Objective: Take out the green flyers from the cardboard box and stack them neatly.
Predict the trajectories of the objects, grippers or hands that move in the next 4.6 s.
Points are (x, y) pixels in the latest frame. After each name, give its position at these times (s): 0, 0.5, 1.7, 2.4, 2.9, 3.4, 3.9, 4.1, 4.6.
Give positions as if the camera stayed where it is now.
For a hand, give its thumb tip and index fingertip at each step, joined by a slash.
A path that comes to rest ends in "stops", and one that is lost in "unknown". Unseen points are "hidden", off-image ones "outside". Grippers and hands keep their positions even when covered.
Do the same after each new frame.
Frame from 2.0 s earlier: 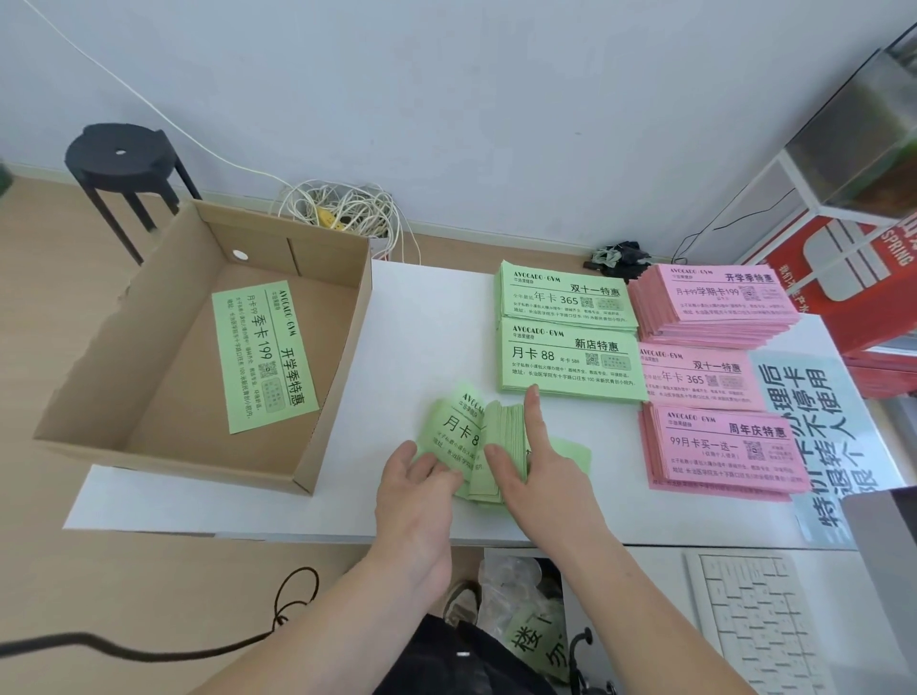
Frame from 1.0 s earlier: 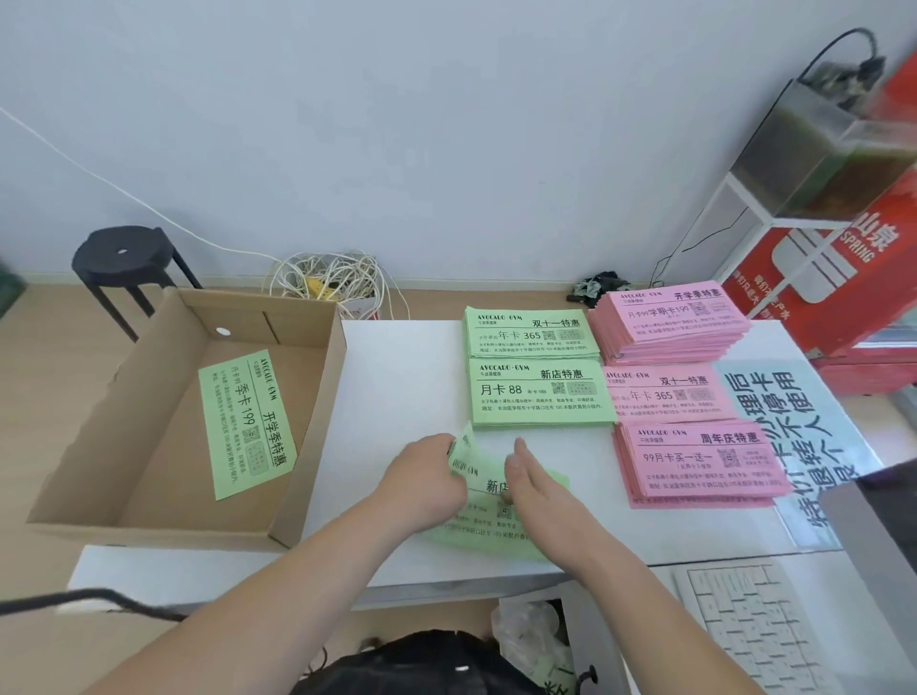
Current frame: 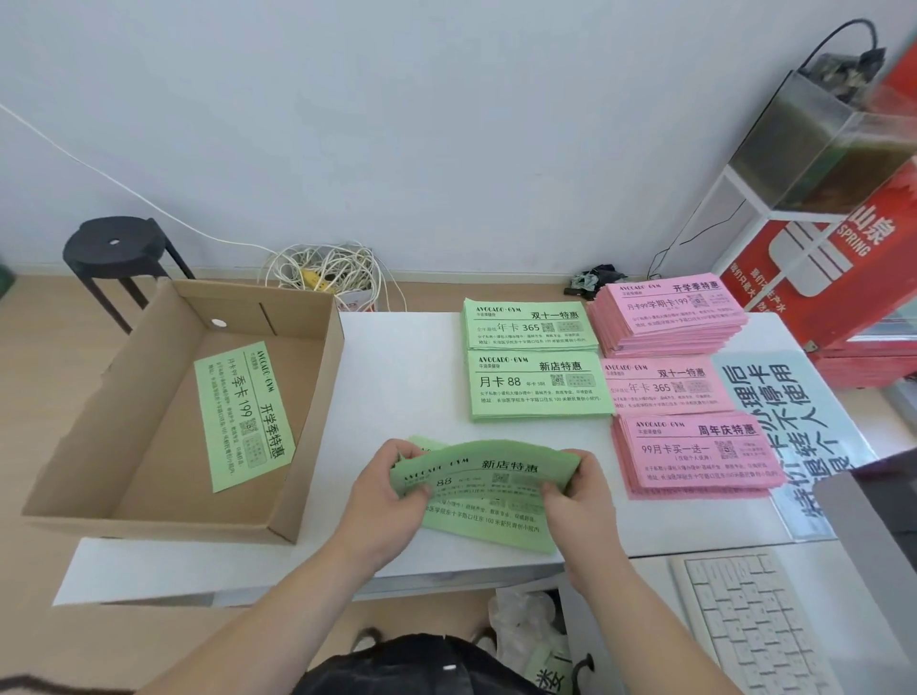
bunch of green 88 flyers: (484, 473) (488, 476) (482, 455) (537, 370) (539, 377) (540, 378) stops
left hand: (422, 489)/(426, 468) (423, 443)/(425, 459) (388, 465)/(400, 458) (477, 373)/(481, 375) (506, 389)/(465, 341) (502, 406)/(490, 350) (404, 359)/(406, 345) (200, 341)/(216, 328) (241, 402)/(236, 345)
right hand: (547, 491)/(546, 460) (560, 445)/(549, 461) (553, 501)/(544, 473) (613, 387)/(588, 373) (585, 394)/(607, 359) (576, 411)/(588, 353) (430, 357)/(439, 337) (316, 352)/(319, 337) (284, 369)/(280, 354)

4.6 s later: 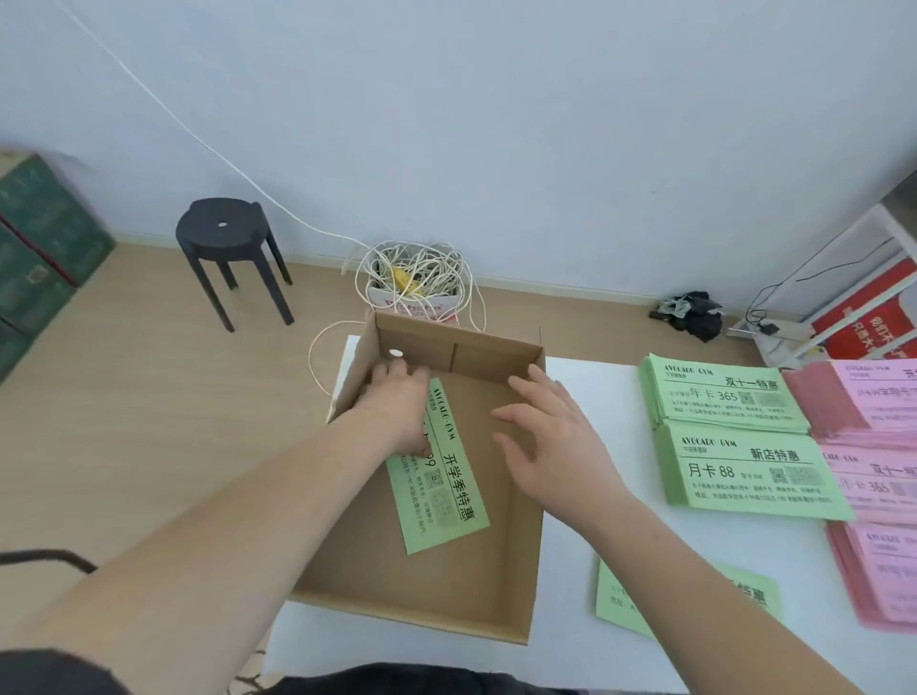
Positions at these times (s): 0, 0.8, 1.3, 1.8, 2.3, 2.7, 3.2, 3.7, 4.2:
green 199 flyer: (436, 470) (697, 520) (719, 604) (701, 600) (716, 605) (757, 595) (720, 570) (755, 577) (733, 608)
stack of green 199 flyers: (688, 602) (688, 602) (688, 602) (682, 601) (696, 605) (730, 583) (695, 567) (738, 576) (716, 605)
green 199 flyer: hidden hidden hidden hidden hidden outside outside (733, 692) (661, 588)
left hand: (429, 457)/(418, 388) (733, 553)/(740, 511) (655, 577)/(652, 556) (651, 595)/(620, 563) (657, 605)/(663, 570) (693, 601)/(702, 590) (665, 581)/(661, 547) (711, 651)/(632, 555) (581, 606)/(625, 557)
right hand: (504, 440)/(497, 421) (737, 543)/(715, 464) (804, 594)/(807, 583) (755, 609)/(770, 568) (757, 631)/(780, 566) (814, 609)/(832, 600) (787, 578)/(792, 553) (829, 605)/(849, 581) (821, 606)/(821, 577)

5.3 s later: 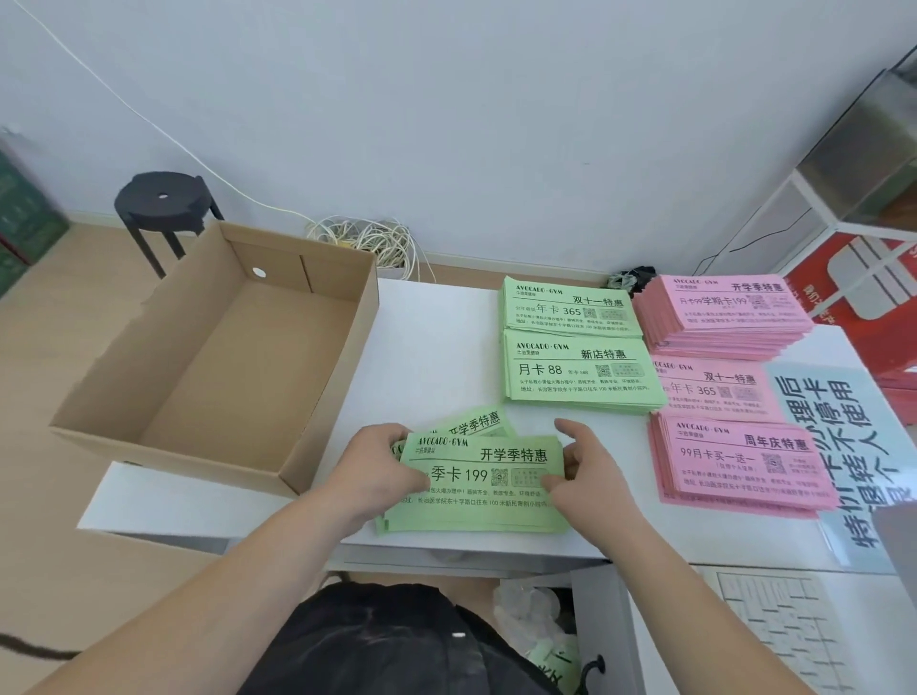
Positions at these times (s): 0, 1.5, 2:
green 199 flyer: (480, 479) (552, 444) (570, 453)
stack of green 199 flyers: (480, 486) (555, 448) (574, 456)
left hand: (424, 487)/(425, 454) (480, 434)/(486, 428) (528, 481)/(500, 414)
right hand: (547, 477)/(555, 422) (625, 465)/(610, 448) (609, 486)/(632, 442)

